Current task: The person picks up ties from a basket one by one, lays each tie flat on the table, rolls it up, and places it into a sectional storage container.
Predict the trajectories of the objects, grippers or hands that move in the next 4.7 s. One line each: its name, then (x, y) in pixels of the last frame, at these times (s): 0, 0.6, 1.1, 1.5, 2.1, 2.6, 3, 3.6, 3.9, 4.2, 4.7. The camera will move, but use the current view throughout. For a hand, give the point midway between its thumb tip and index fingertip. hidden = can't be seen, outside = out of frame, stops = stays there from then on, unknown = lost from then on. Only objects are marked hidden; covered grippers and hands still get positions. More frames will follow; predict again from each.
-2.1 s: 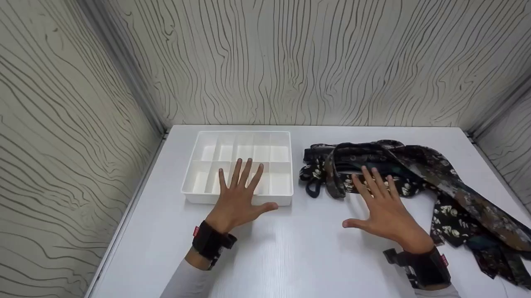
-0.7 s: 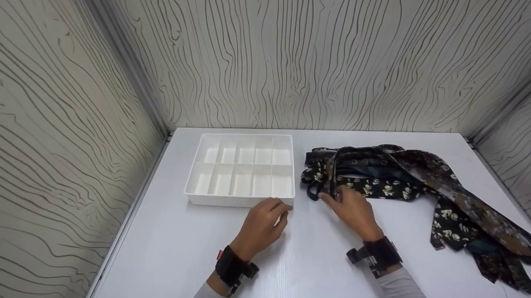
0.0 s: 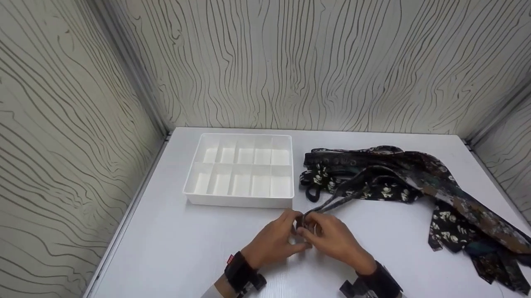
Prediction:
brown and gray floral tie: (419, 180) (399, 199) (381, 215) (335, 217) (334, 227) (329, 227) (325, 233) (325, 234) (324, 228) stops
left hand: (312, 236) (284, 242) (256, 234) (230, 224) (214, 220) (214, 220) (207, 216) (197, 214) stops
right hand: (308, 234) (321, 227) (337, 225) (358, 229) (384, 241) (387, 242) (400, 249) (417, 253) (420, 239) (416, 232) (416, 230)

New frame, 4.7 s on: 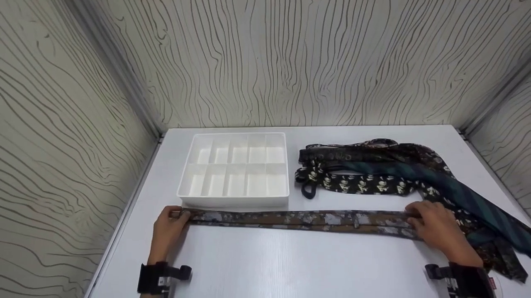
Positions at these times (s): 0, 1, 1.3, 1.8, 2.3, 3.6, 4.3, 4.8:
brown and gray floral tie: (319, 221) (320, 222) (321, 222) (322, 222) (345, 222) (333, 223) (337, 224) (338, 224)
left hand: (192, 218) (208, 218) (208, 220) (224, 222) (222, 232) (236, 230) (242, 230) (251, 229)
right hand: (413, 223) (335, 233) (335, 233) (334, 233) (299, 239) (240, 241) (246, 232) (249, 232)

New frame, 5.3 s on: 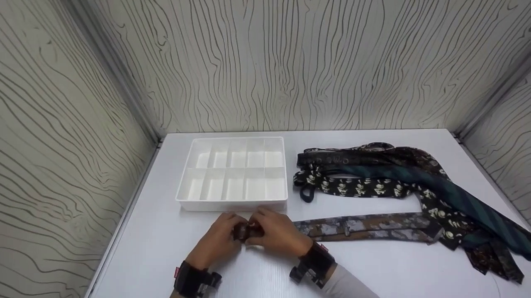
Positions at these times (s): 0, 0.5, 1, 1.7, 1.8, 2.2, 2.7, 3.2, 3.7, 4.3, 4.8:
left hand: (249, 238) (255, 242) (260, 243) (266, 248) (267, 248) (272, 249) (275, 248) (281, 250) (282, 246) (279, 240) (287, 243)
right hand: (255, 241) (258, 243) (262, 244) (266, 247) (268, 247) (272, 248) (275, 247) (278, 247) (282, 245) stops

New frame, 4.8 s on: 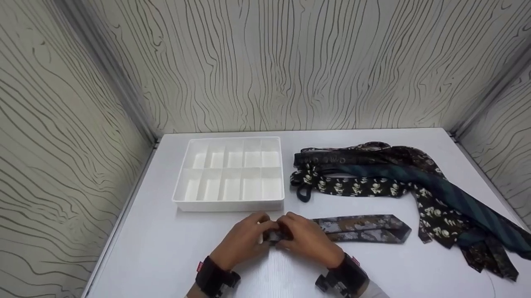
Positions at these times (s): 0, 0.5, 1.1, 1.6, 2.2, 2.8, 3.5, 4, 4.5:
brown and gray floral tie: (340, 228) (339, 227) (336, 226) (336, 226) (334, 226) (332, 225) (286, 234) stops
right hand: (283, 242) (285, 243) (287, 241) (288, 243) (291, 245) (290, 245) (291, 244) (294, 247) (294, 249)

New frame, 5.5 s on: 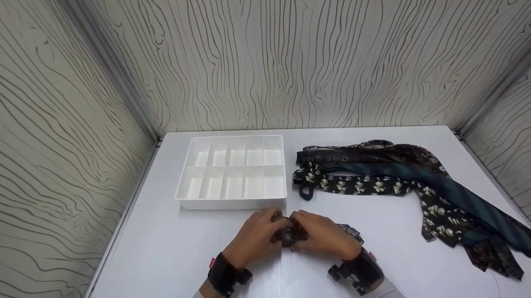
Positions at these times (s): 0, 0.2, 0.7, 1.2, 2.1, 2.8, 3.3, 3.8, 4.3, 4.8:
left hand: (294, 241) (296, 244) (296, 244) (299, 245) (301, 245) (303, 248) (305, 248) (306, 250) (299, 233) (302, 234)

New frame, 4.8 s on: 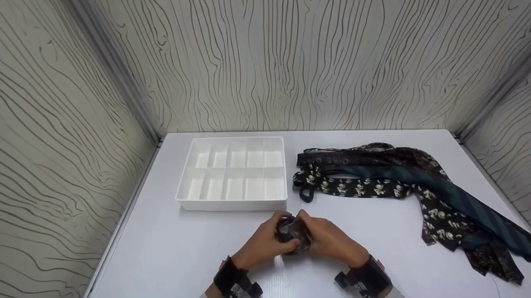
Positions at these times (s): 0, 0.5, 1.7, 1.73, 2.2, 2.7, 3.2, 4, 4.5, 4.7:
brown and gray floral tie: (293, 234) (288, 228) (257, 195) (255, 194) (237, 176) (230, 174) (234, 175) (235, 179) stops
left hand: (302, 236) (298, 234) (265, 202) (263, 200) (244, 183) (237, 183) (240, 184) (243, 186) (244, 192) (241, 192)
right hand: (301, 241) (298, 235) (294, 194) stops

